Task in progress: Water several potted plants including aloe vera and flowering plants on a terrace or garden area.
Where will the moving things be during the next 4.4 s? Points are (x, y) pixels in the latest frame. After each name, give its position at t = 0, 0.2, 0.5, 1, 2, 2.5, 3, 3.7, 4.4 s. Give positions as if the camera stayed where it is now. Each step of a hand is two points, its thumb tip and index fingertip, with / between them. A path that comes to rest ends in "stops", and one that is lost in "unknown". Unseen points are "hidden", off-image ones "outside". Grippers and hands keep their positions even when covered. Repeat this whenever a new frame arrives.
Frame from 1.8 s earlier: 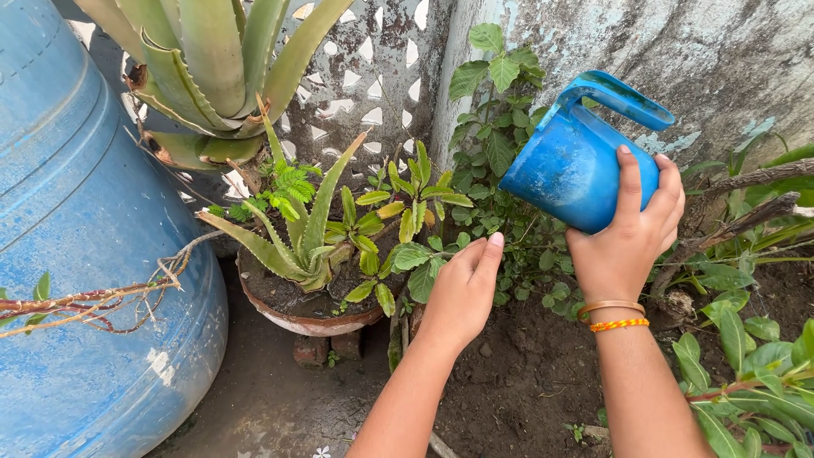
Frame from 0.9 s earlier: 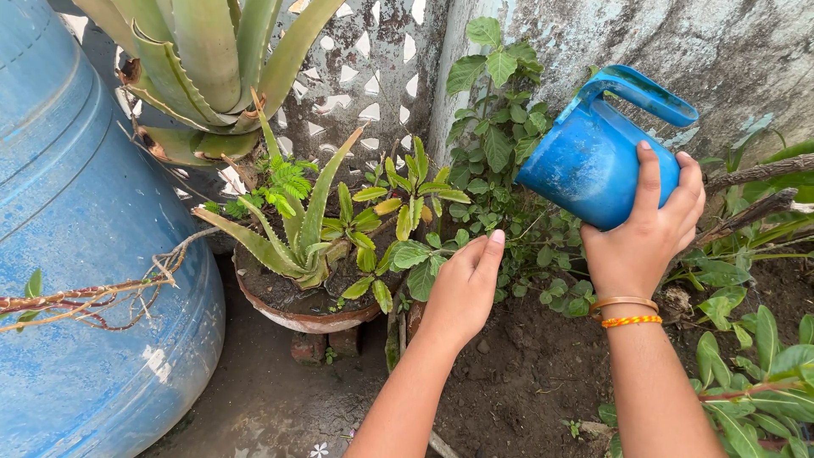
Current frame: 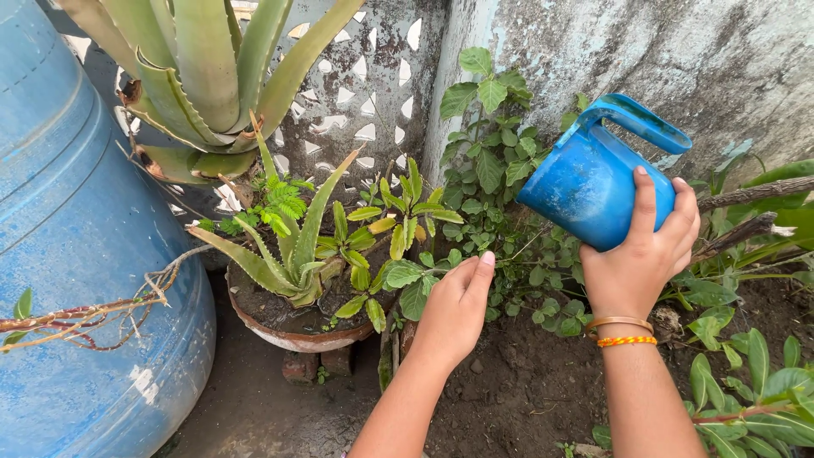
blue plastic mug: (598, 187) (599, 187) (589, 185) (576, 187) (584, 190) (577, 192) stops
right hand: (587, 239)/(641, 171) (588, 239)/(641, 170) (582, 237)/(631, 168) (572, 239)/(614, 171) (579, 242)/(625, 175) (575, 243)/(617, 177) (577, 245)/(618, 177) (574, 244)/(611, 177) (571, 243)/(607, 175)

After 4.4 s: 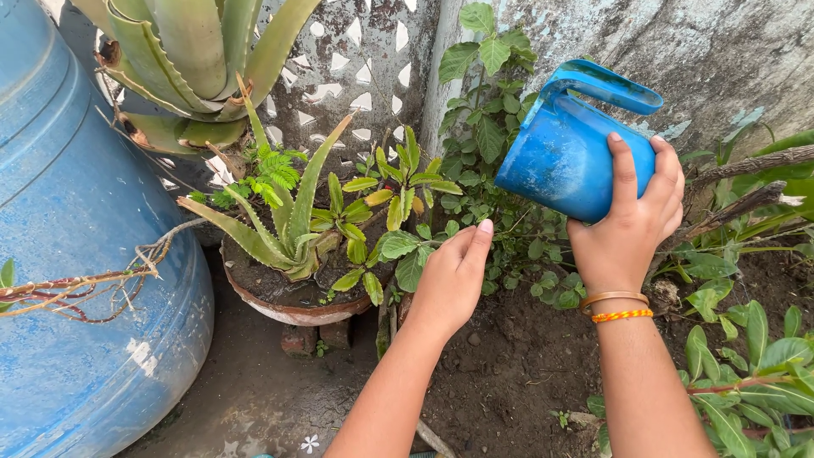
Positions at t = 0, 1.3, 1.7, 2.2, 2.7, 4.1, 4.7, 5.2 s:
blue plastic mug: (576, 156) (576, 153) (570, 153) (568, 155) (579, 152) outside outside outside
left hand: (487, 223)/(483, 231) (485, 221)/(482, 229) (484, 221)/(479, 227) (482, 221)/(479, 227) (487, 222)/(484, 229) outside outside outside
right hand: (573, 212)/(614, 137) (578, 209)/(613, 140) (576, 208)/(602, 141) (577, 208)/(595, 141) (593, 211)/(612, 147) unknown

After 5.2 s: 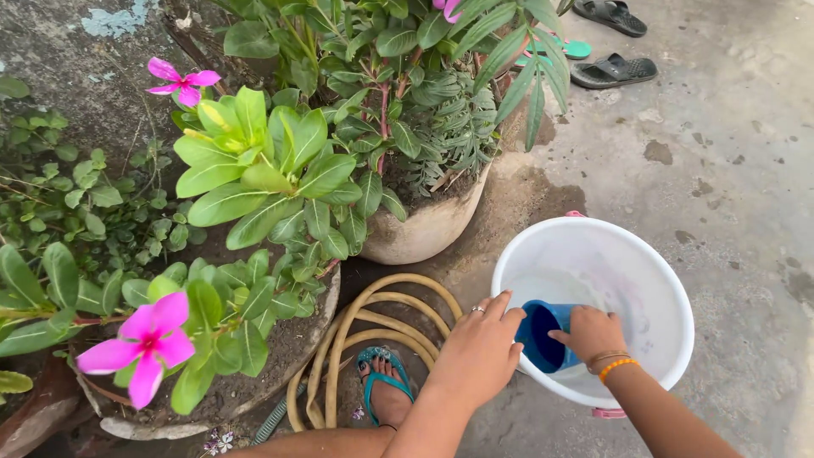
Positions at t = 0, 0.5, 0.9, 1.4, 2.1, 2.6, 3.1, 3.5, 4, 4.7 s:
blue plastic mug: (552, 335) (552, 328) (543, 333) (587, 293) (129, 448) outside outside outside (14, 229) (91, 231)
left hand: (518, 349)/(521, 315) (496, 355)/(490, 329) (478, 371)/(466, 355) (428, 411)/(421, 384) outside outside outside outside outside (63, 379)/(44, 372)
right hand: (552, 336)/(577, 328) (542, 351)/(559, 338) (563, 339)/(578, 334) (630, 308)/(636, 315) (164, 411)/(189, 409) (83, 400)/(119, 392) (274, 353)/(277, 328) (68, 344)/(106, 298) (3, 220)/(60, 213) (69, 215)/(120, 210)

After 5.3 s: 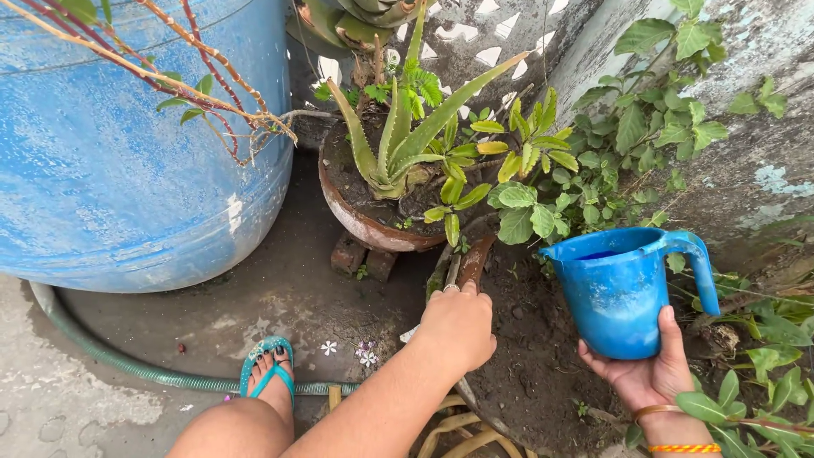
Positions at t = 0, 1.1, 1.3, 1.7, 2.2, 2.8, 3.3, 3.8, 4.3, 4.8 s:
blue plastic mug: (613, 293) (607, 288) (613, 286) (622, 284) (581, 268) (570, 264) (572, 266) (612, 329) outside outside
left hand: (487, 343)/(472, 308) (492, 342)/(476, 308) (490, 342)/(474, 308) (489, 341)/(473, 308) (486, 342)/(470, 310) (476, 341)/(461, 312) (478, 343)/(462, 315) (488, 357)/(472, 327) outside/(568, 432) outside
right hand: (671, 310)/(629, 293) (658, 299)/(622, 290) (664, 299)/(626, 290) (675, 299)/(635, 285) (634, 277)/(597, 271) (619, 272)/(588, 266) (623, 278)/(587, 269) (709, 369)/(633, 334) outside outside

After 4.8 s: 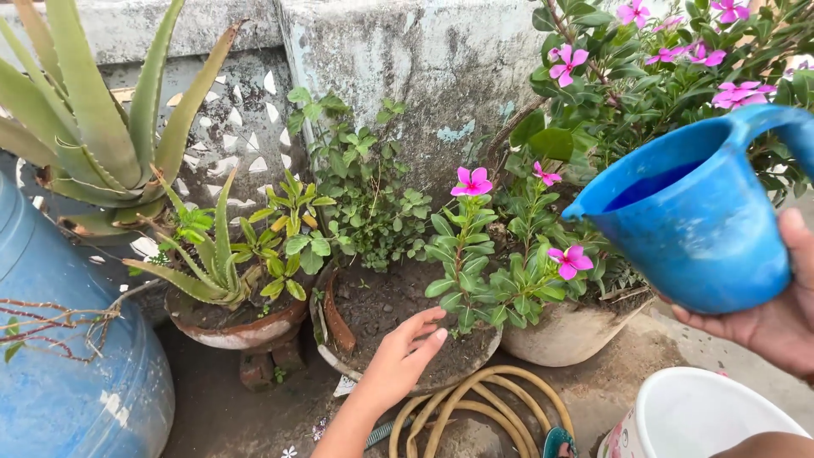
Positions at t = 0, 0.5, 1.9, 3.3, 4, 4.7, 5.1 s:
blue plastic mug: (687, 219) (616, 213) (564, 211) (562, 215) stops
left hand: (441, 334)/(442, 315) (453, 279)/(471, 268) (441, 277)/(459, 260) stops
right hand: (787, 208)/(684, 223) (681, 199)/(644, 208) (605, 198)/(584, 208) (602, 201)/(587, 212) (601, 201)/(587, 211) (600, 200)/(582, 209) (598, 199)/(581, 208)

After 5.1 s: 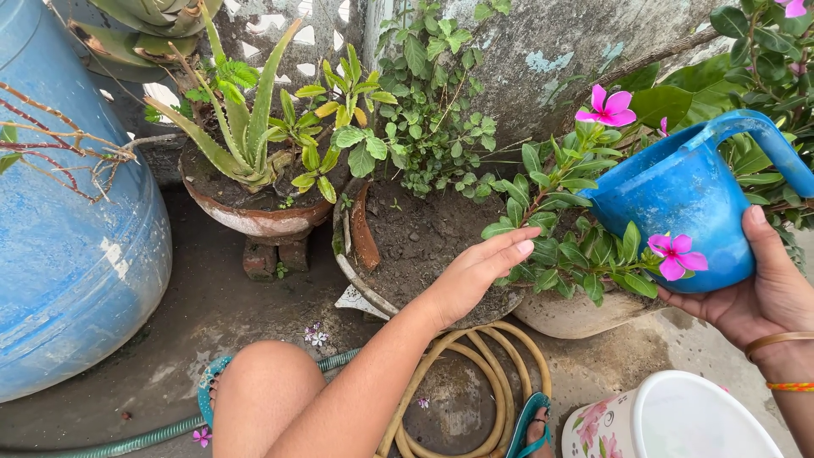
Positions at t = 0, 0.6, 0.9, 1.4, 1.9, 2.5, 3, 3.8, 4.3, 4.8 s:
right hand: (756, 208)/(702, 210) (753, 208)/(701, 212) (751, 205)/(701, 209) (747, 209)/(700, 213) (744, 210)/(698, 214) (740, 211)/(693, 215) (740, 211)/(693, 214) (744, 211)/(696, 213) (751, 217)/(705, 216) (757, 215)/(710, 213)

